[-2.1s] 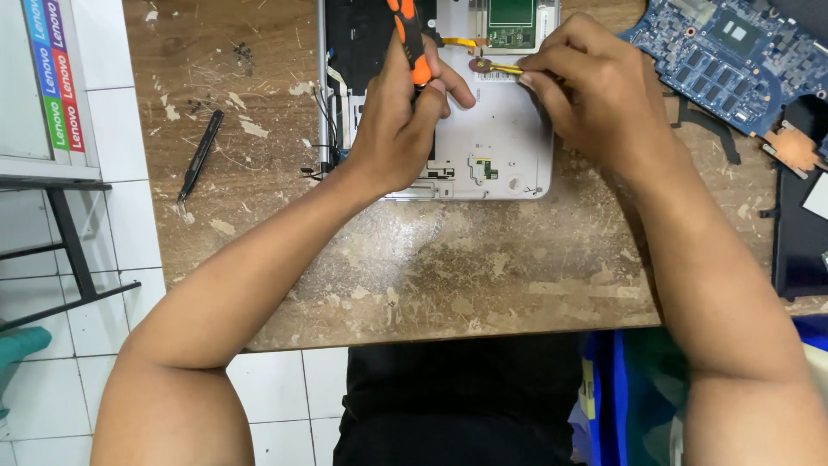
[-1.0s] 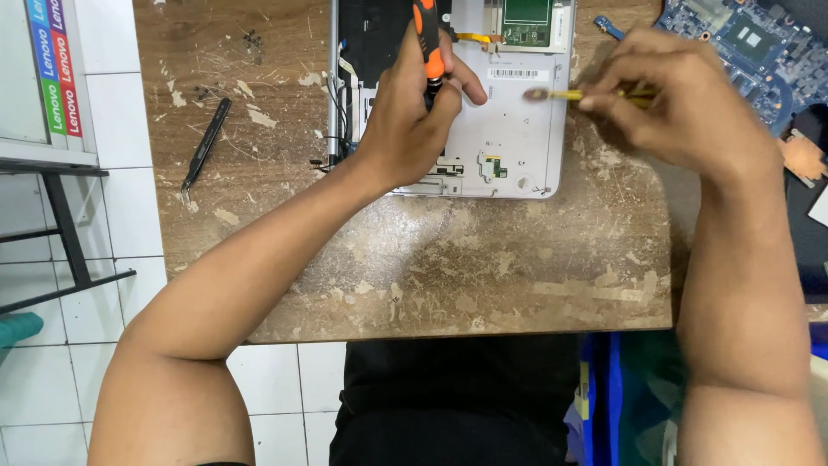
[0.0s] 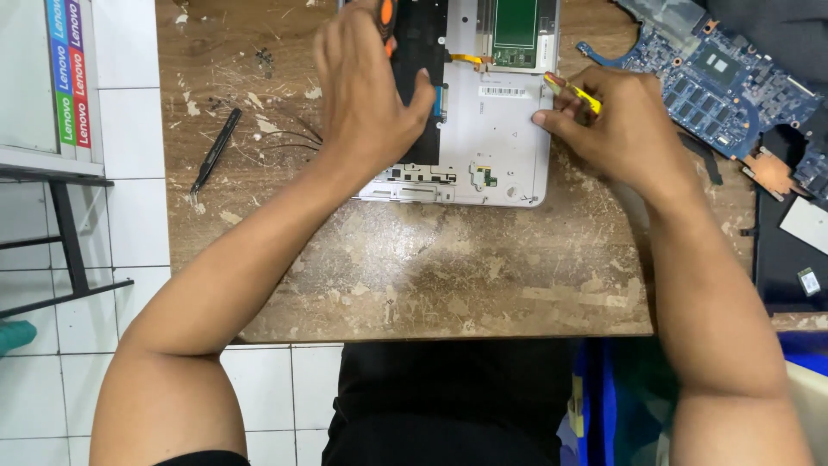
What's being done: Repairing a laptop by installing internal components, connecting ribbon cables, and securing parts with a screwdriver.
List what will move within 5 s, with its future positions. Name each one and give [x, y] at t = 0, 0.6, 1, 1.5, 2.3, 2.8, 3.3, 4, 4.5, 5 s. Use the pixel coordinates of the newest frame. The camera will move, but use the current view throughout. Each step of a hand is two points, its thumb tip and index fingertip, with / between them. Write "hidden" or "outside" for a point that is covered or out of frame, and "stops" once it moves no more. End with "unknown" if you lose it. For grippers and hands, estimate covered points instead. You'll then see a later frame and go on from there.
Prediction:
silver laptop chassis: [442, 67] [449, 62] [479, 135] [481, 139] [431, 176] [406, 126] [398, 90] [425, 98] [415, 106] [432, 77]
orange and black screwdriver: [387, 26] [424, 45] [506, 199] [417, 184] [441, 264] [478, 181] [533, 102] [445, 56] [308, 133] [341, 134]
yellow toothbrush: [582, 96] [596, 79] [620, 74] [622, 73] [666, 54] [701, 39] [693, 30] [610, 75] [546, 117] [563, 63]
small blue circuit board: hidden hidden [376, 7] [376, 16] [281, 147] [266, 167] [307, 180] [320, 178] [352, 216] [408, 191]
large blue motherboard: [714, 84] [714, 84] [714, 84] [714, 84] [750, 85] [771, 86] [690, 14] [713, 74] stops
left hand: [419, 73]/[391, 38] [438, 116]/[400, 98] [513, 270]/[460, 229] [398, 222]/[372, 192] [426, 283]/[398, 263] [458, 212]/[434, 195] [479, 128]/[496, 148] [436, 114]/[416, 89] [353, 220]/[292, 187] [377, 210]/[316, 138]
right hand: [537, 120]/[561, 109] [550, 121]/[560, 90] [606, 115]/[595, 86] [604, 114]/[581, 72] unknown

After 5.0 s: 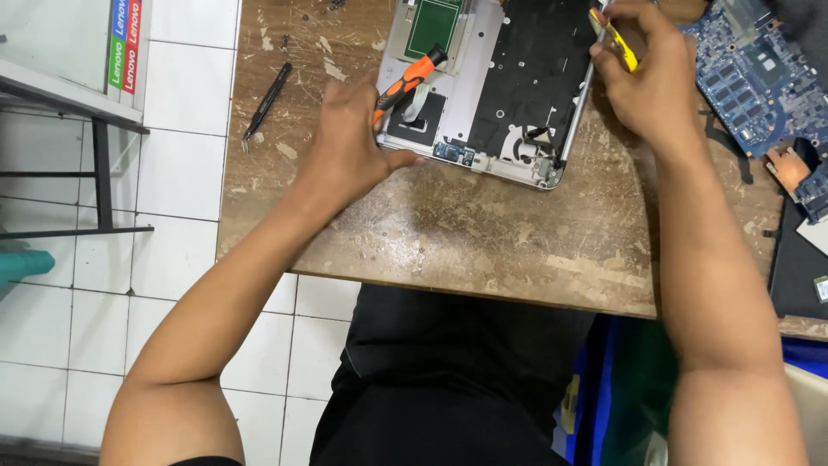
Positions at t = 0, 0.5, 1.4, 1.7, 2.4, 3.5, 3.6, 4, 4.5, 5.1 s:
silver laptop chassis: [494, 45] [520, 20] [545, 5] outside outside stops
orange and black screwdriver: [401, 88] [439, 66] [528, 39] [516, 91] [521, 73] [510, 74] [509, 72] [506, 70] [514, 99] [527, 82]
yellow toothbrush: [621, 47] [629, 59] [635, 64] [626, 81] [634, 98] stops
small blue circuit board: [453, 153] [489, 124] [509, 110] [514, 116] [504, 113] stops
left hand: [422, 166]/[377, 90] [459, 135]/[410, 91] [508, 66]/[503, 62] [502, 107]/[481, 107] [497, 107]/[501, 105] [482, 115]/[480, 98] [481, 115]/[483, 96] [482, 113]/[468, 98] [478, 115]/[472, 105] [485, 114]/[487, 103]
right hand: [597, 49]/[605, 14] [605, 60]/[621, 13] [616, 58]/[621, 52] [610, 75]/[620, 75] [519, 116]/[524, 110] [518, 115]/[521, 110] [517, 118]/[520, 109] [515, 118]/[516, 111] [518, 121]/[528, 112] [513, 131]/[520, 113]

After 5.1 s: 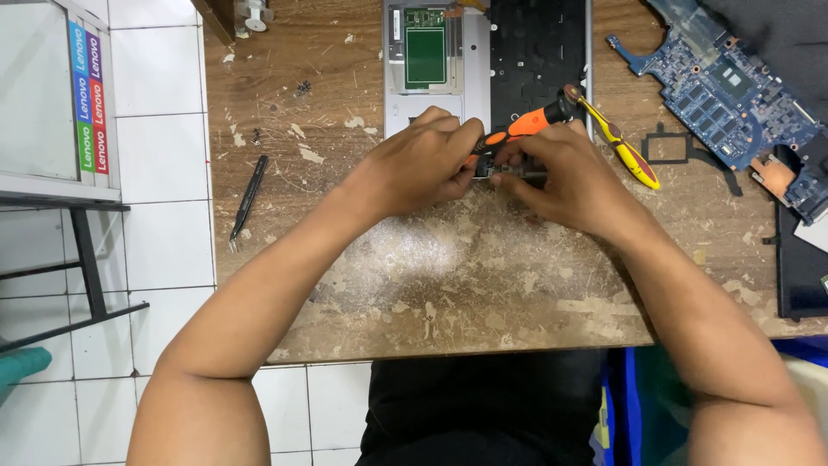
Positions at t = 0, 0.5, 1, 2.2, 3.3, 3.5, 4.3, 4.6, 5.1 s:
orange and black screwdriver: [505, 133] [505, 133] [502, 130] [490, 109] [467, 89] [467, 94] [495, 161] [528, 216] [517, 233]
small blue circuit board: [484, 168] [485, 166] [483, 167] [479, 167] [491, 167] [496, 168] [530, 208] [531, 200] [532, 186]
left hand: [468, 168]/[469, 160] [465, 169]/[469, 161] [460, 172]/[471, 156] [463, 177]/[465, 153] [479, 168]/[460, 148] [486, 175]/[467, 157] [523, 206]/[522, 198] [526, 231]/[499, 228] [505, 245]/[494, 228]
right hand: [500, 183]/[503, 164] [504, 175]/[503, 162] [499, 177]/[500, 163] [502, 177]/[510, 166] [516, 177]/[505, 159] [524, 181]/[518, 164] [534, 223]/[552, 215] [560, 215]/[550, 212] [549, 196]/[544, 183]

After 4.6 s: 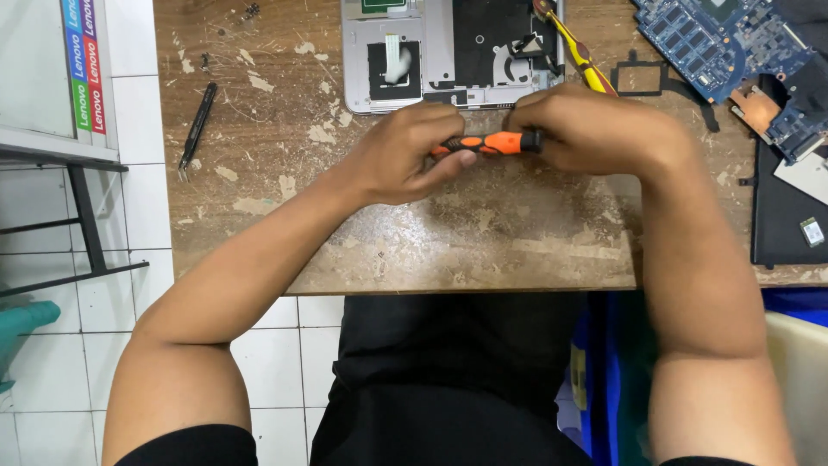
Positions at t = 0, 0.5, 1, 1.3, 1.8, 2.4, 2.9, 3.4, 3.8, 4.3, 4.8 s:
orange and black screwdriver: [479, 144] [475, 169] stops
yellow toothbrush: [581, 56] [581, 56] [581, 56] [581, 56] [571, 40] [527, 80] [519, 96] [520, 88] [526, 83] [520, 78] [510, 93]
small blue circuit board: [482, 126] [487, 114] [475, 117] [466, 125] [461, 118] [448, 99] stops
left hand: [473, 157]/[451, 159] [462, 183]/[450, 164] [473, 150]/[462, 88] [469, 145]/[474, 121] [462, 137]/[466, 118] [455, 117]/[451, 96] [458, 122]/[446, 98] [455, 116]/[438, 105] [457, 118]/[438, 105] [451, 112]/[439, 99] [454, 115]/[449, 87]
right hand: [519, 149]/[511, 148] [505, 126]/[501, 112] [490, 137]/[491, 106] [493, 136]/[499, 105] [576, 41]/[587, 26] [517, 76]/[518, 69] [509, 91]/[514, 92] [506, 87]/[516, 91] [509, 82]/[522, 83] [505, 82]/[517, 82] [497, 96]/[502, 94]

